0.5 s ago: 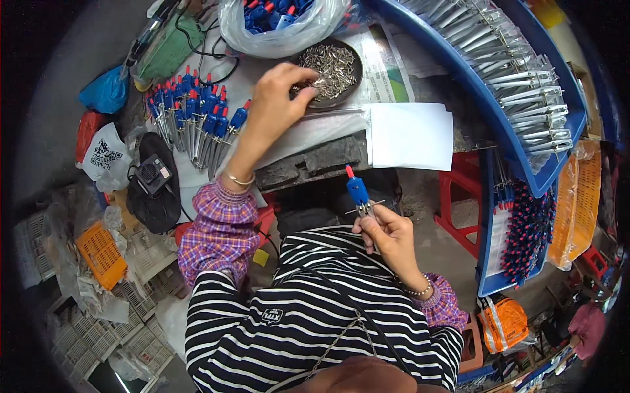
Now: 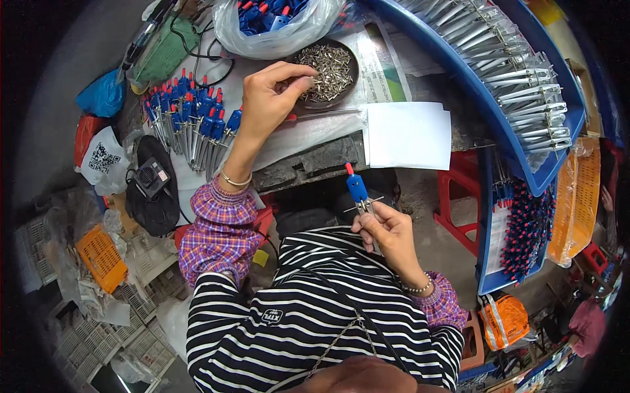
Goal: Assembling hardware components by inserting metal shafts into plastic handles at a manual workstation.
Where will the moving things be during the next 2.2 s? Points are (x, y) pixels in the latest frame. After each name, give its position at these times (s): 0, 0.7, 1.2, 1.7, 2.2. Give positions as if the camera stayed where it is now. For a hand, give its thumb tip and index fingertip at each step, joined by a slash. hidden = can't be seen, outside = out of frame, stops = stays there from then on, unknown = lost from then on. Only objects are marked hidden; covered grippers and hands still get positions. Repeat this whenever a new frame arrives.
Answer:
small silver screw: (314, 79) (349, 182) (345, 188) hidden hidden
left hand: (305, 81)/(310, 75) (343, 185)/(341, 177) (340, 192)/(334, 186) (339, 193)/(334, 188) (335, 195)/(332, 192)
right hand: (362, 217)/(356, 220) (362, 215)/(355, 217) (357, 219)/(352, 210) (359, 221)/(354, 206) (356, 222)/(357, 200)

